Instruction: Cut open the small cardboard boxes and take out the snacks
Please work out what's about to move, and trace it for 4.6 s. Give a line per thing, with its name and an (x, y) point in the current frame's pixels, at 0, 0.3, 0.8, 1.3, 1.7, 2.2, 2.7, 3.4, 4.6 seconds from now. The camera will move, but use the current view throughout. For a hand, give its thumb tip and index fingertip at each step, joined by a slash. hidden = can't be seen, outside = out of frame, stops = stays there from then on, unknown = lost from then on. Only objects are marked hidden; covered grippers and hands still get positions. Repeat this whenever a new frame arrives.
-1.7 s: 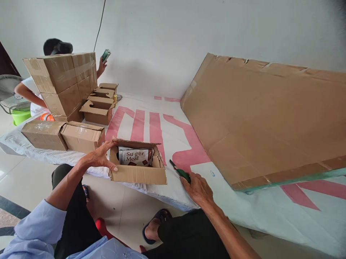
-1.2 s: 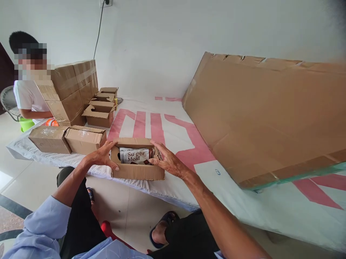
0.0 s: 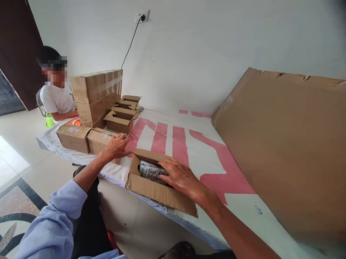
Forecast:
small cardboard box: (159, 183) (161, 183) (162, 186) (163, 182) (163, 182) (163, 182) (163, 182) (166, 181) (123, 127)
white Super Meal snack packet: (152, 173) (155, 174) (163, 167) (186, 142) (173, 133) (157, 131) (157, 132) (206, 135) hidden
left hand: (131, 152)/(131, 146) (116, 151)/(121, 150) (146, 178)/(146, 159) (156, 148)/(155, 140) (148, 132)/(146, 135) (144, 137)/(141, 138) (143, 138)/(141, 139) (161, 179)/(158, 166) (109, 134)/(110, 134)
right hand: (160, 174)/(156, 169) (163, 173)/(161, 175) (172, 164)/(172, 167) (197, 137)/(196, 140) (192, 136)/(189, 133) (162, 141)/(164, 143) (160, 143)/(164, 145) (201, 151)/(198, 148) (130, 134)/(130, 131)

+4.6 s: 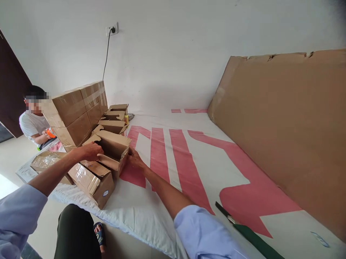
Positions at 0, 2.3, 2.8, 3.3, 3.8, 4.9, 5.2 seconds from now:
green utility knife: (249, 235) (247, 234) (263, 225) (157, 202) (187, 213) (198, 211) (173, 208)
small cardboard box: (111, 150) (105, 143) stops
small cardboard box: (93, 183) (133, 210) (136, 218) (142, 229) (161, 236) (161, 234) (161, 233)
left hand: (96, 159)/(97, 160) (108, 179)/(109, 175) (107, 192)/(109, 187) (118, 205)/(123, 199) (127, 211)/(137, 197) (133, 211)/(137, 196) (133, 212)/(137, 195)
right hand: (123, 153)/(122, 149) (249, 239)/(249, 234) (261, 236)/(259, 233) (156, 209)/(160, 209) (187, 223)/(188, 222) (203, 211)/(202, 215) (178, 206)/(182, 215)

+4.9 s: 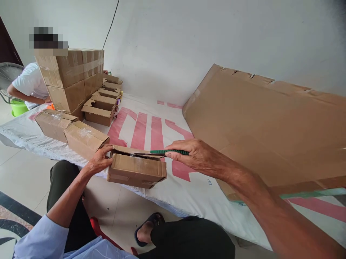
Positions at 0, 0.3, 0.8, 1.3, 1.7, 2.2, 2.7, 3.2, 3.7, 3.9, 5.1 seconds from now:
green utility knife: (162, 153) (149, 152) (189, 158) (177, 169) hidden hidden hidden (206, 197) stops
red and clear rice cracker bag: hidden hidden (137, 163) (137, 163) (137, 163) (137, 163) (138, 163) (143, 156) (190, 131) (199, 128) (171, 137)
left hand: (119, 159)/(122, 151) (118, 160)/(122, 151) (120, 163)/(118, 143) (118, 177)/(119, 141) (117, 175)/(119, 144) (116, 176)/(120, 145) (115, 177)/(119, 146) (114, 173)/(120, 146) (118, 176)/(122, 148) (120, 156)/(121, 138) (141, 147)/(141, 126)
right hand: (166, 151)/(163, 157) (151, 151)/(152, 158) (189, 164)/(184, 161) (164, 164)/(163, 160) (159, 165)/(159, 165) (157, 161)/(151, 161) (150, 161)/(147, 163) (158, 144)/(156, 148) (215, 107)/(214, 109) (230, 101)/(232, 106) unknown

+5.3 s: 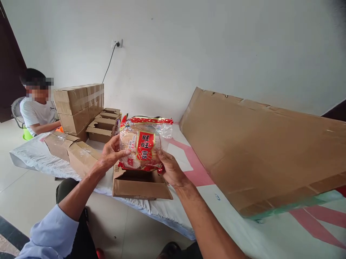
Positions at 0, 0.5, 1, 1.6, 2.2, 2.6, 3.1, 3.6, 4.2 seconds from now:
small cardboard box: (141, 184) (141, 184) (141, 184) (141, 184) (141, 184) (141, 184) (142, 176) (141, 155) (109, 148)
red and clear rice cracker bag: (142, 144) (134, 139) (134, 141) (134, 141) (134, 142) (134, 141) (171, 128) (169, 136) (120, 138)
left hand: (133, 153)/(131, 136) (129, 150)/(124, 140) (129, 151)/(123, 141) (128, 150)/(123, 141) (128, 150)/(124, 142) (128, 150)/(124, 141) (141, 188)/(140, 177) (122, 163)/(125, 165) (92, 151)/(94, 155)
right hand: (156, 150)/(147, 150) (146, 149)/(140, 148) (143, 150)/(139, 150) (142, 150)/(139, 149) (142, 150)/(139, 150) (143, 151)/(139, 149) (175, 143)/(175, 143) (175, 146)/(178, 147) (125, 143)/(128, 144)

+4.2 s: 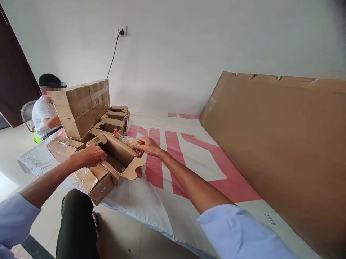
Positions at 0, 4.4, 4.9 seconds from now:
small cardboard box: (116, 156) (114, 129) (113, 132)
red and clear rice cracker bag: (129, 142) (129, 127) (129, 127)
small cardboard box: (94, 181) (94, 181) (98, 190)
left hand: (97, 159)/(99, 164) (114, 134)/(114, 129) (83, 156)/(83, 149)
right hand: (135, 147)/(139, 147) (214, 198)/(212, 205) unknown

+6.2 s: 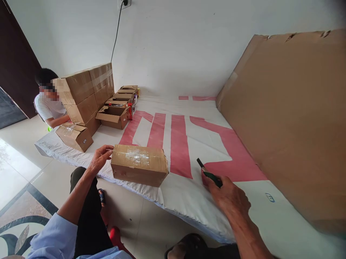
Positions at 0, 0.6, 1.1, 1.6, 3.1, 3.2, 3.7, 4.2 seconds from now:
green utility knife: (210, 175) (207, 175) (208, 172) (163, 157) (144, 150) (145, 150) (142, 152) hidden
small cardboard box: (139, 165) (142, 166) (145, 167) (150, 169) stops
left hand: (114, 151)/(115, 151) (118, 156)/(117, 154) (120, 159)/(122, 154) (122, 163)/(125, 156) (123, 167)/(127, 156) (123, 167)/(127, 156) (122, 165)/(127, 155) (122, 164)/(127, 153)
right hand: (208, 176)/(211, 179) (202, 175)/(205, 179) (200, 173)/(204, 176) (160, 160)/(162, 162) (145, 152)/(146, 156) (145, 152)/(146, 156) (142, 152)/(144, 157) unknown

